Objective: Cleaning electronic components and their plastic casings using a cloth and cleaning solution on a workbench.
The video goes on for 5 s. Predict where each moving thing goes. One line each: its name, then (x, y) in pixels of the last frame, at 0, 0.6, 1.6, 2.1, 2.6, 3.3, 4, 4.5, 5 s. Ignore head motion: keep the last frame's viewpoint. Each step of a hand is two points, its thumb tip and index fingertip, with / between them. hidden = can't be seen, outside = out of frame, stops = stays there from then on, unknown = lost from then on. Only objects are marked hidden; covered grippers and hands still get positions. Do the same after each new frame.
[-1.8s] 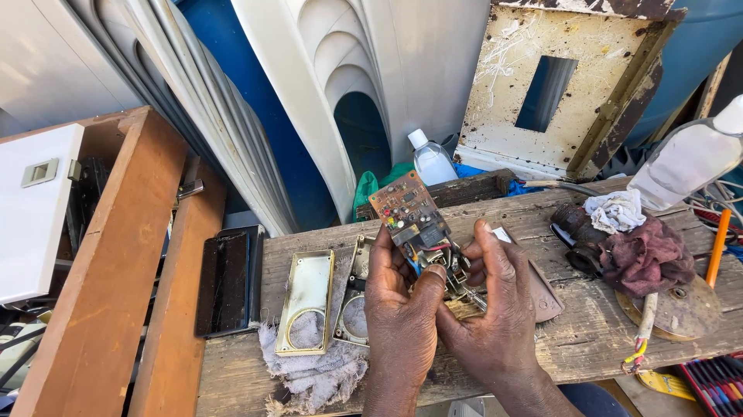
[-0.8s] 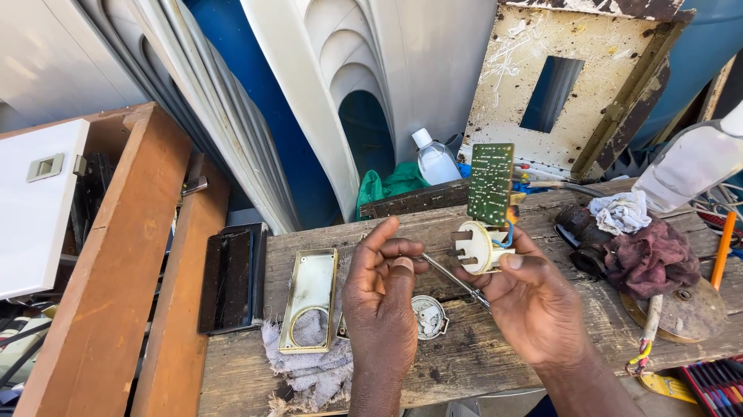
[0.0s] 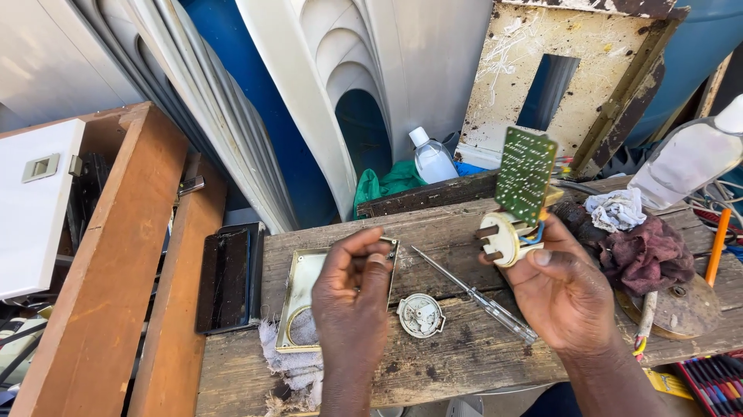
circuit board with attached white plug: (521, 202) (493, 209) (521, 199) (510, 202) (499, 209) (463, 231) (429, 252) (342, 293) (308, 313)
cream casing half with round hole: (302, 299) (302, 299) (302, 299) (317, 285) (405, 260) (404, 253) stops
casing half with dark interior: (384, 255) (384, 255) (470, 264) (468, 258) stops
frayed off-white cloth: (295, 366) (295, 366) (295, 366) (295, 366) (295, 366) (338, 333) (424, 362) outside outside
left hand: (384, 264)/(381, 233) (292, 321)/(303, 288) (504, 284)/(441, 243) (358, 301)/(287, 275) (425, 276)/(368, 244) (323, 294)/(315, 302) (407, 284)/(406, 272) (112, 360)/(198, 342) outside/(32, 414)
right hand: (536, 258)/(514, 212) (513, 267)/(496, 223) (537, 260)/(520, 207) (533, 263)/(514, 211) (520, 266)/(502, 214) (491, 284)/(470, 263) (450, 304)/(447, 242) (347, 346)/(359, 291) (297, 356)/(320, 302)

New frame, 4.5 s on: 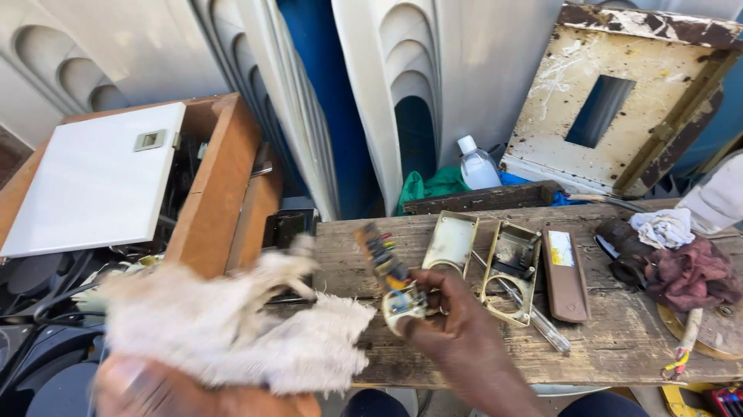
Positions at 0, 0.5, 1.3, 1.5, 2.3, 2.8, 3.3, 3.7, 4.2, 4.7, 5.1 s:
circuit board with attached white plug: (392, 279) (356, 295) (364, 292) stops
cream casing half with round hole: (448, 253) (448, 253) (448, 253) (448, 253) (498, 246) (462, 329) (442, 306) (440, 300) (448, 309) (467, 322) (436, 315)
frayed off-white cloth: (238, 324) (225, 340) (522, 289) (602, 301) (561, 314) (537, 339) (457, 331) (444, 330) (460, 360) (488, 324) (459, 338)
left hand: (205, 306)/(278, 300) (145, 340)/(171, 328) (543, 306)/(536, 250) (456, 259)/(448, 226) (525, 290)/(458, 228) (407, 292)/(456, 262) (406, 292)/(476, 294) (403, 306)/(437, 263) (412, 307)/(443, 263) (440, 307)/(459, 264) (408, 319)/(415, 269)
right hand: (398, 324)/(409, 278) (348, 331)/(369, 286) (502, 308)/(489, 302) (667, 272)/(589, 243) (543, 239)/(536, 220) (477, 280)/(484, 271) (454, 313)/(435, 281) (442, 329)/(434, 309) (453, 333)/(442, 319) (475, 295)/(478, 280) (464, 340)/(461, 334)

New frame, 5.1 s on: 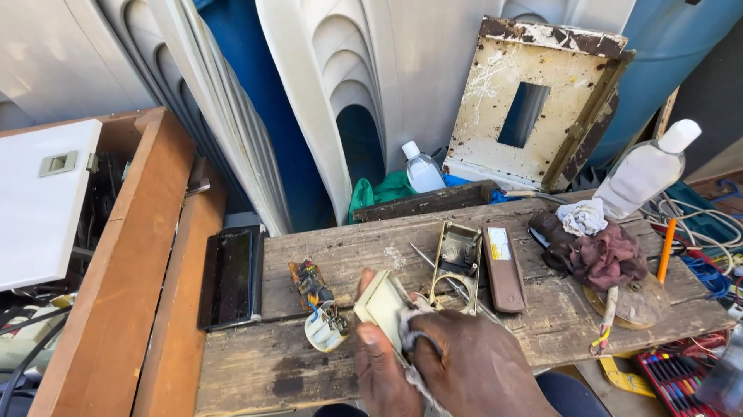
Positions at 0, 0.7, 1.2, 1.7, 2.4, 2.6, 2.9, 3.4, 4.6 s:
cream casing half with round hole: (391, 322) (386, 331) (385, 327) (423, 331) (412, 338) (397, 330) (410, 342) (393, 339) (415, 340)
frayed off-white cloth: (416, 342) (462, 358) (425, 315) (454, 345) (440, 355) (456, 388) (470, 376) (423, 364) (466, 389)
left hand: (363, 330)/(369, 278) (360, 319)/(363, 264) (376, 310)/(365, 260) (415, 315)/(405, 273) (389, 323)/(382, 280) (376, 336)/(366, 280) (380, 336)/(374, 277) (366, 338)/(358, 276) (377, 338)/(373, 285)
right hand: (420, 343)/(418, 337) (457, 319)/(450, 319) (407, 308)/(409, 288) (432, 287)/(431, 280) (423, 327)/(426, 321) (443, 363)/(440, 355) (451, 340)/(446, 329) (408, 334)/(401, 323) (442, 364)/(445, 361)

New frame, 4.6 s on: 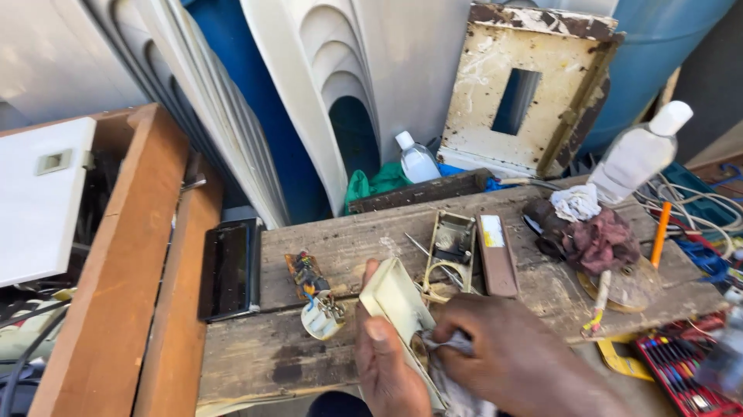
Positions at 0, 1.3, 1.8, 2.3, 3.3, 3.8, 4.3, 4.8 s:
cream casing half with round hole: (404, 327) (436, 326) (427, 322) (441, 321) (446, 326) (442, 323) (430, 326) (430, 326)
frayed off-white cloth: (462, 376) (679, 240) (655, 285) (636, 305) (624, 254) (619, 268) (652, 284) (634, 307)
large clear bottle with white cap: (636, 158) (648, 155) (570, 267) (531, 324) (500, 281) (494, 287) (590, 206) (535, 267)
left hand: (372, 327)/(369, 276) (377, 300)/(418, 266) (373, 293)/(438, 279) (389, 291)/(439, 271) (392, 289)/(452, 274) (389, 286)/(440, 271) (375, 290)/(427, 264) (375, 290)/(424, 264)
right hand: (438, 353)/(441, 350) (646, 153)/(664, 148) (571, 258)/(542, 229) (521, 318)/(486, 262) (493, 274)/(474, 228) (504, 274)/(501, 256) (606, 189)/(633, 204) (550, 240)/(581, 264)

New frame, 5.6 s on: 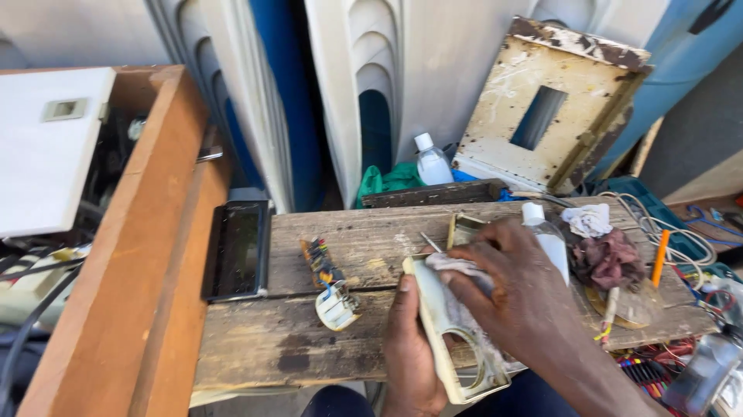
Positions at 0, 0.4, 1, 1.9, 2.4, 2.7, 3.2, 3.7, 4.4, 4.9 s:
cream casing half with round hole: (453, 328) (460, 332) (445, 320) (446, 327) (429, 320) (425, 318) (439, 319) (445, 329) (451, 327) (462, 333)
frayed off-white cloth: (467, 290) (477, 316) (455, 338) (493, 365) (513, 345) (458, 333) (494, 405) (467, 404) (558, 396) (478, 403)
left hand: (409, 277)/(437, 262) (412, 282)/(441, 274) (404, 290)/(431, 248) (420, 296)/(427, 255) (391, 292)/(396, 245) (393, 292)/(398, 245) (412, 304)/(416, 254) (415, 323)/(421, 269) (425, 324)/(433, 266) (438, 333)/(449, 269)
right hand: (451, 275)/(453, 257) (450, 288)/(440, 270) (441, 312)/(439, 302) (463, 313)/(472, 305) (489, 301)/(486, 295) (459, 340)/(444, 331) (472, 388)/(487, 383) (468, 402)/(452, 393) (533, 347)/(513, 340) (485, 387)/(468, 367)

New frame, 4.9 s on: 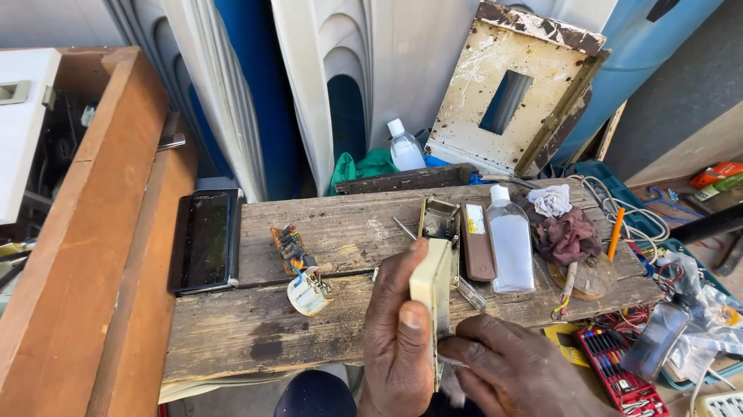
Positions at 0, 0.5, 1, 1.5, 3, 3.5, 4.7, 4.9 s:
cream casing half with round hole: (434, 308) (439, 311) (431, 317) (443, 311) (408, 309) (434, 311) (468, 319) (483, 318)
frayed off-white cloth: (453, 376) (459, 404) (441, 398) (458, 397) (483, 363) (486, 378) (490, 344) (487, 345)
left hand: (410, 309)/(422, 247) (420, 312)/(423, 257) (400, 308)/(396, 255) (419, 311)/(424, 259) (362, 272)/(376, 232) (405, 274)/(400, 238) (447, 292)/(423, 241) (472, 314)/(438, 257)
right hand: (459, 361)/(444, 343) (453, 377)/(442, 356) (441, 381)/(425, 374) (448, 369)/(436, 339) (506, 317)/(488, 296) (472, 334)/(473, 324) (467, 333)/(476, 331) (467, 340)/(479, 332)

